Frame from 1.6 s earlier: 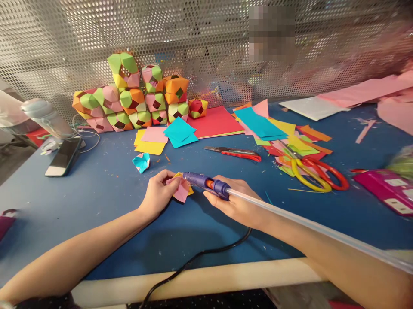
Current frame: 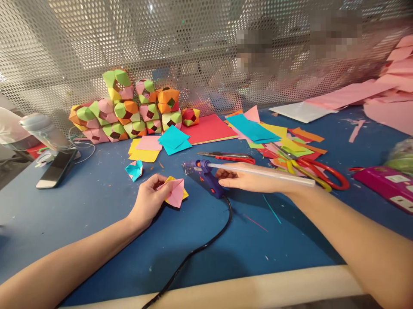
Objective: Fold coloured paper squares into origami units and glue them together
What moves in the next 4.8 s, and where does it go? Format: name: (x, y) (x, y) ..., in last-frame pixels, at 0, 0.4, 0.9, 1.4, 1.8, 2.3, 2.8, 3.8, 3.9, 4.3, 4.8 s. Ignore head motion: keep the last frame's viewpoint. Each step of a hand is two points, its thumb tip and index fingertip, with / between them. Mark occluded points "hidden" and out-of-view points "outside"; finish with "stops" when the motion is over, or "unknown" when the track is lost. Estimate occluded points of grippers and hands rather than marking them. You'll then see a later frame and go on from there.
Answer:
pink and yellow origami unit: (176, 192) (176, 191) (176, 191) (175, 190) (176, 190) (176, 190) (175, 190) (174, 189) (174, 188) (186, 204) (194, 214)
left hand: (176, 182)/(172, 187) (177, 181)/(172, 185) (175, 181)/(171, 185) (175, 181)/(172, 185) (174, 181)/(173, 183) (174, 181)/(172, 183) (173, 181)/(172, 183) (173, 180)/(171, 184) (173, 180)/(171, 184) (184, 195)/(184, 199) (190, 201)/(189, 205)
right hand: (221, 181)/(219, 184) (226, 175)/(218, 173) (220, 155)/(223, 173) (222, 150)/(215, 169) (227, 146)/(213, 157) (228, 143)/(214, 154) (233, 138)/(215, 154) (248, 187)/(249, 198) (251, 206)/(250, 220) (197, 205)/(191, 187) (193, 200)/(193, 206)

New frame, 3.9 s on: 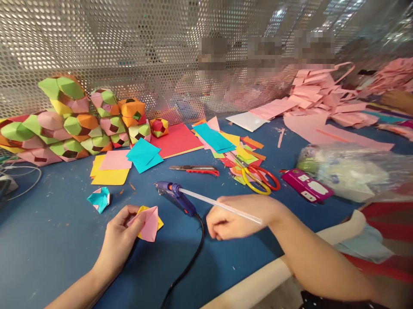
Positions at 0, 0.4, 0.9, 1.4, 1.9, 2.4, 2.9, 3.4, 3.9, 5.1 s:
purple hot glue gun: (176, 195) (176, 195) (176, 195) (176, 195) (176, 195) (178, 193) (182, 202) (178, 224) (178, 224) (181, 191)
pink and yellow origami unit: (149, 222) (162, 242) (171, 254) (170, 252) (171, 251) (153, 228) (151, 228) (154, 234) (153, 234) (155, 237)
left hand: (147, 214)/(146, 216) (159, 232)/(160, 234) (166, 239)/(166, 241) (162, 237)/(164, 238) (168, 237)/(167, 240) (150, 220)/(147, 224) (147, 221)/(144, 225) (150, 222)/(148, 226) (150, 222)/(147, 227) (151, 226)/(148, 232)
right hand: (221, 231)/(221, 246) (173, 246)/(166, 222) (169, 238)/(170, 242) (169, 239)/(168, 240) (168, 238)/(170, 237) (186, 214)/(189, 202) (180, 218)/(180, 214) (175, 234)/(175, 227) (178, 232)/(179, 227) (182, 205)/(188, 199)

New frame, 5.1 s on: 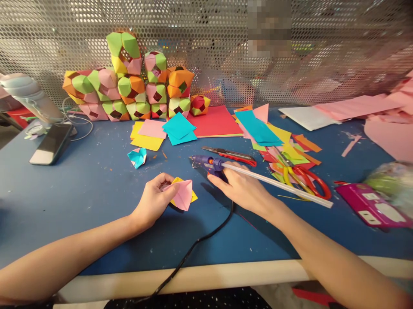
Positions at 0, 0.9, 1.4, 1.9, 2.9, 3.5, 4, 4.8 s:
pink and yellow origami unit: (183, 194) (197, 212) (196, 213) (196, 213) (196, 216) (197, 213) (194, 209) (188, 197)
left hand: (181, 184)/(176, 189) (192, 199)/(189, 202) (190, 199)/(189, 200) (193, 199)/(194, 205) (191, 204)/(186, 210) (196, 199)/(190, 206) (195, 197)/(192, 197) (186, 187)/(182, 193)
right hand: (212, 177)/(217, 175) (198, 200)/(198, 199) (202, 201)/(201, 206) (200, 202)/(199, 200) (198, 201)/(196, 206) (200, 200)/(195, 203) (202, 195)/(201, 204) (220, 195)/(221, 202)

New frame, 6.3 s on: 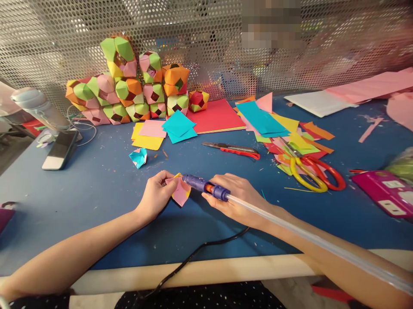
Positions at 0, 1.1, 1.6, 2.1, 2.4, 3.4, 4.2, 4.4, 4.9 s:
purple hot glue gun: (206, 186) (208, 186) (207, 187) (216, 175) (213, 163) stops
pink and yellow origami unit: (181, 191) (181, 192) (181, 190) (181, 188) (184, 190) (198, 208) stops
left hand: (179, 179)/(177, 185) (178, 180)/(176, 186) (179, 180)/(176, 186) (177, 178)/(175, 184) (179, 181)/(177, 186) (191, 195)/(190, 196) (191, 196)/(190, 200) (195, 197)/(194, 199) (193, 201)/(193, 203)
right hand: (206, 194)/(213, 195) (208, 194)/(214, 195) (208, 194)/(214, 195) (212, 183)/(216, 186) (208, 168)/(207, 164) (198, 196)/(202, 197) (199, 197)/(203, 196) (200, 198)/(204, 198) (199, 197)/(202, 207)

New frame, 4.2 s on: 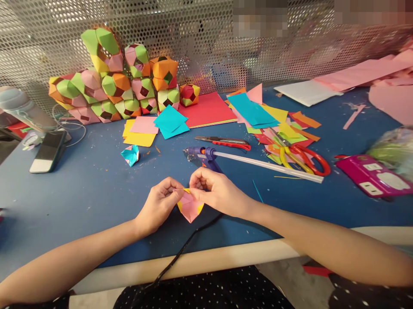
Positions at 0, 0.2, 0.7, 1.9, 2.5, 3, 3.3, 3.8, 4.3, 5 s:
pink and yellow origami unit: (190, 205) (191, 206) (191, 204) (184, 190) (182, 193) (179, 188) (164, 168) (156, 168) (182, 188) (191, 204)
blue and pink origami unit: (130, 155) (130, 155) (130, 155) (130, 155) (130, 155) (130, 155) (130, 155) (130, 155) (130, 155) (136, 163)
left hand: (183, 191)/(183, 195) (187, 192)/(187, 194) (186, 196)/(186, 197) (181, 185)/(172, 192) (179, 184)/(180, 184) (175, 181)/(184, 182) (162, 166)/(162, 162) (154, 164)/(155, 163) (136, 145)/(134, 136) (145, 166)/(143, 166)
right hand: (191, 192)/(194, 190) (192, 192)/(195, 192) (191, 191)/(194, 200) (192, 184)/(195, 192) (192, 185)/(195, 193) (191, 188)/(195, 194) (190, 188)/(192, 195) (187, 191)/(183, 180) (196, 186)/(179, 181) (196, 215)/(184, 195)

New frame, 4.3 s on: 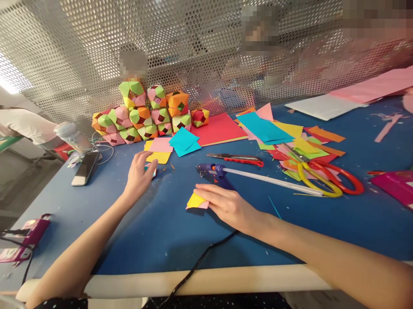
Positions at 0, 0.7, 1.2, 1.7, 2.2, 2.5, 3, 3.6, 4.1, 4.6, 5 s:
pink and yellow origami unit: (197, 201) (206, 216) (203, 217) (200, 209) (200, 195) (200, 194) (199, 196) (201, 204) (200, 206) (200, 205) (199, 197)
blue and pink origami unit: (154, 172) (157, 177) (154, 179) (159, 178) (174, 187) (176, 188) (178, 190) (169, 191) (172, 190) (174, 191) (177, 192)
left hand: (157, 162)/(155, 154) (163, 180)/(161, 180) (157, 185)/(163, 175) (162, 180)/(164, 170) (173, 192)/(172, 180) (178, 195)/(176, 182) (180, 197)/(178, 187) (164, 190)/(169, 180) (174, 198)/(174, 189) (173, 198)/(178, 186) (176, 200)/(182, 186)
right hand: (210, 199)/(194, 194) (211, 228)/(199, 208) (210, 224)/(195, 212) (206, 215)/(192, 202) (202, 200)/(201, 190) (201, 197)/(202, 188) (199, 199)/(203, 191) (202, 212)/(199, 199) (203, 214)/(194, 199) (204, 213)/(194, 198) (202, 207)/(195, 190)

